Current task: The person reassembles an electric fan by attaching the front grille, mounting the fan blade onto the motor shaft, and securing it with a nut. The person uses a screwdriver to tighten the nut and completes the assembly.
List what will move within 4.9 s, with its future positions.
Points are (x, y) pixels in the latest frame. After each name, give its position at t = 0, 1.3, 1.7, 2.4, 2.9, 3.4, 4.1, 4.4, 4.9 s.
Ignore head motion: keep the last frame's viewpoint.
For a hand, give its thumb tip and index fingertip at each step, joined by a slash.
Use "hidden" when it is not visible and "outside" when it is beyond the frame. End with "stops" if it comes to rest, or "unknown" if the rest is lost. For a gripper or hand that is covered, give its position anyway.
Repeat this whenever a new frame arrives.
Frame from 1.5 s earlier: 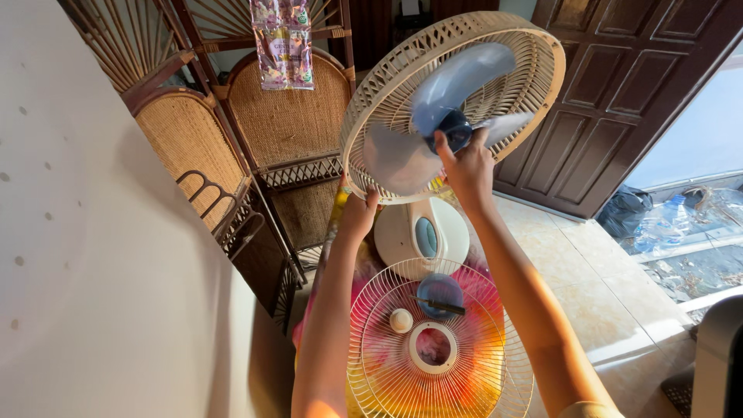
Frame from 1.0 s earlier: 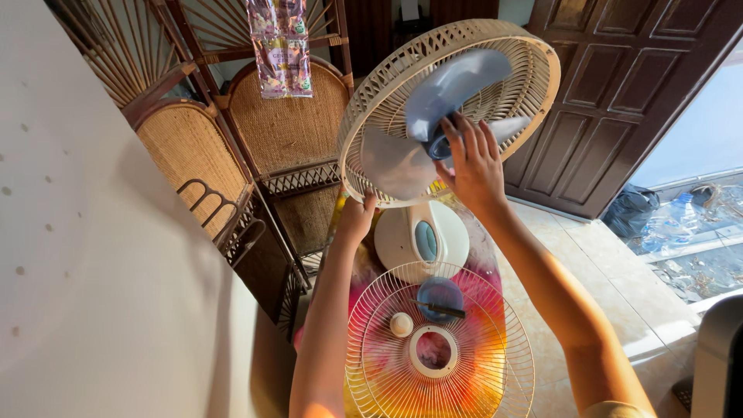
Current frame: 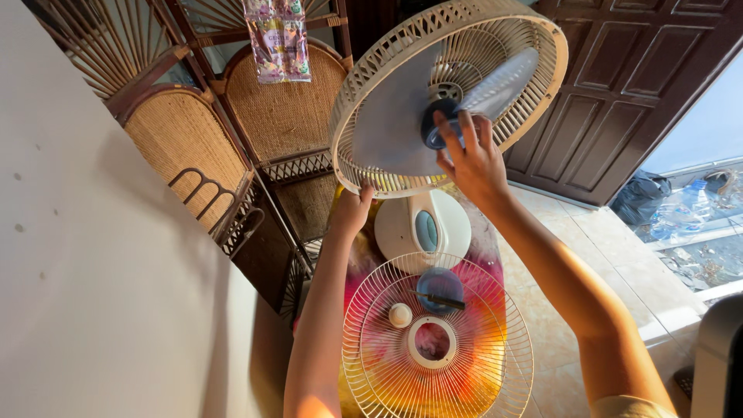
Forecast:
right hand: (441, 153)/(440, 112) (430, 135)/(459, 143) (456, 145)/(434, 120) (460, 158)/(434, 143) (438, 152)/(461, 117) (451, 152)/(431, 131) (438, 154)/(462, 135) (462, 142)/(428, 136) (428, 146)/(472, 120)

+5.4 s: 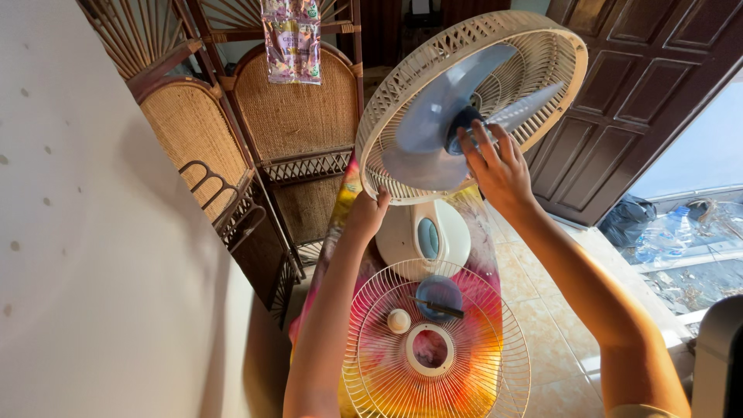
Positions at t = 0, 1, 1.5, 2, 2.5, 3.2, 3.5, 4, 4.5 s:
left hand: (385, 189)/(384, 201) (387, 190)/(383, 197) (387, 194)/(378, 188) (388, 192)/(383, 194) (388, 193)/(369, 174) (392, 193)/(370, 172) (381, 191)/(378, 199) (377, 182)/(377, 189) (381, 173)/(380, 184)
right hand: (472, 154)/(463, 129) (463, 152)/(465, 121) (465, 120)/(489, 125) (469, 158)/(462, 134) (449, 140)/(484, 129) (454, 141)/(487, 147) (461, 171)/(472, 193) (422, 188)/(426, 165) (427, 189)/(432, 172)

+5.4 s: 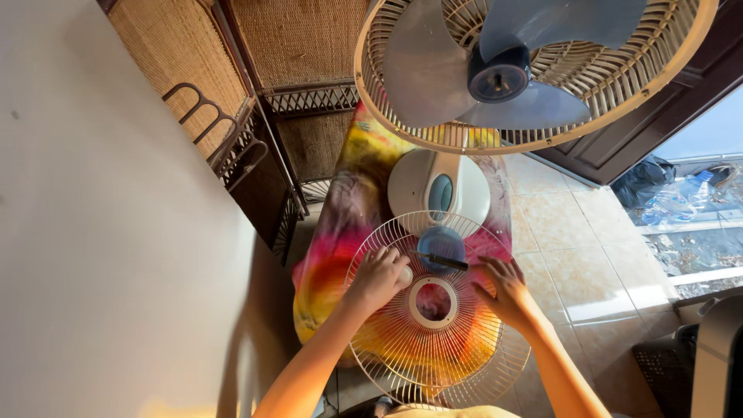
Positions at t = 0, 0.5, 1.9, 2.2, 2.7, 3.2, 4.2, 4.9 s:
round cream plastic blade nut: (404, 275) (425, 268) (472, 221) (467, 217) (502, 104) (501, 97) stops
left hand: (402, 282)/(403, 263) (424, 286)/(420, 265) (458, 218)/(465, 217) (448, 209)/(458, 212) (418, 144)/(388, 117) (469, 85)/(504, 35) (477, 115)/(492, 53) (495, 107)/(482, 58)
right hand: (472, 286)/(475, 266) (463, 321)/(471, 289) (467, 239)/(484, 215) (462, 233)/(477, 210) (493, 119)/(516, 96) (495, 115)/(510, 89) (495, 93)/(519, 115) (509, 85)/(525, 104)

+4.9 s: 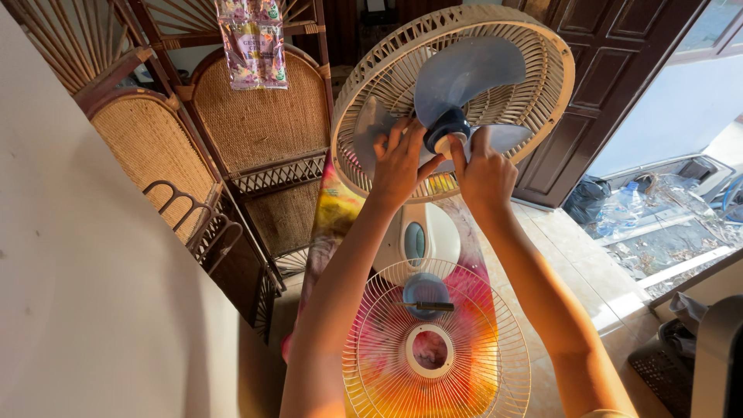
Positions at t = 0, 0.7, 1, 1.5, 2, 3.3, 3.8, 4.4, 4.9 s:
right hand: (452, 138)/(468, 150) (456, 145)/(462, 159) (452, 156)/(472, 146) (441, 153)/(466, 151) (442, 151)/(471, 144) (447, 148)/(462, 155) (445, 158)/(461, 173) (436, 156)/(447, 141) (440, 145)/(463, 147)

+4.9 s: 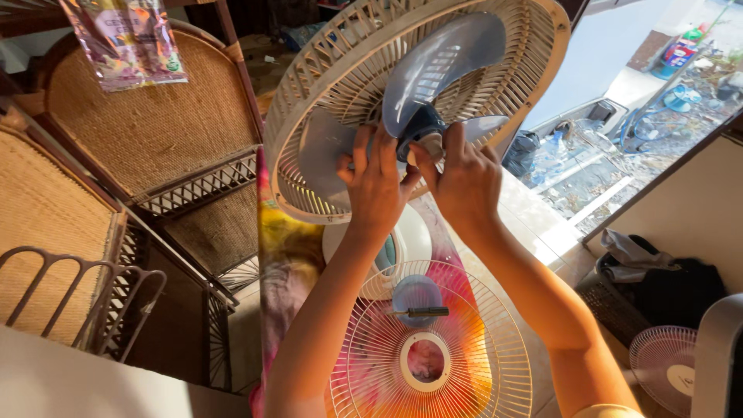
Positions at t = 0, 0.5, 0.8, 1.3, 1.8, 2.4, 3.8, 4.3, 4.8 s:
round cream plastic blade nut: (427, 147) (431, 149) (427, 149) (426, 152) (425, 148) (423, 150) (429, 153) (432, 150) (481, 209)
right hand: (413, 146)/(442, 145) (424, 169)/(444, 156) (412, 168)/(441, 155) (411, 167)/(443, 156) (410, 164)/(440, 156) (414, 167)/(437, 163) (416, 170)/(448, 152) (429, 163)/(446, 155) (478, 242)/(504, 204)

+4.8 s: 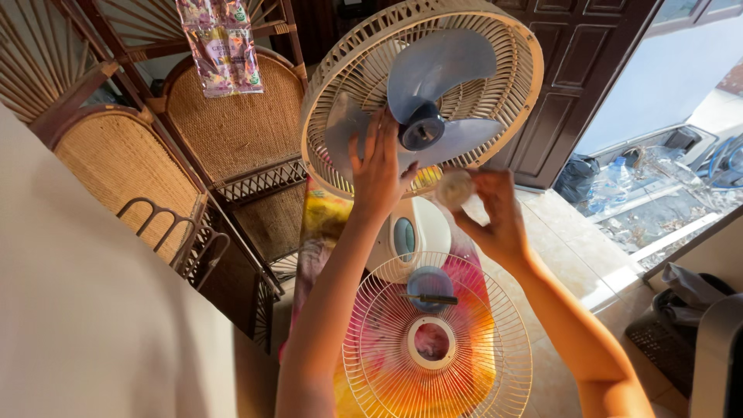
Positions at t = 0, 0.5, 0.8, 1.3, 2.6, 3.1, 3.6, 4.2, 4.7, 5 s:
round cream plastic blade nut: (455, 187) (464, 273) (459, 276) (450, 282) (422, 247) (424, 247) (422, 259) (424, 265) (418, 255) (429, 260)
black-handled screwdriver: (432, 298) (432, 298) hidden hidden (451, 245) (453, 244) (479, 246) (444, 253) (480, 245) (491, 258)
left hand: (415, 161)/(393, 116) (477, 290)/(457, 240) (514, 283)/(506, 227) (440, 264)/(458, 274) (411, 233)/(424, 236) (415, 236)/(427, 236) (414, 241)/(415, 245) (394, 240)/(425, 248) (428, 257)/(421, 241) (435, 271)/(425, 231)
right hand: (454, 215)/(471, 182) (469, 295)/(475, 262) (472, 294)/(475, 276) (448, 298)/(455, 267) (472, 247)/(473, 237) (466, 246)/(466, 237) (480, 249)/(484, 236) (461, 256)/(455, 247) (484, 243)/(483, 238) (486, 257)/(491, 246)

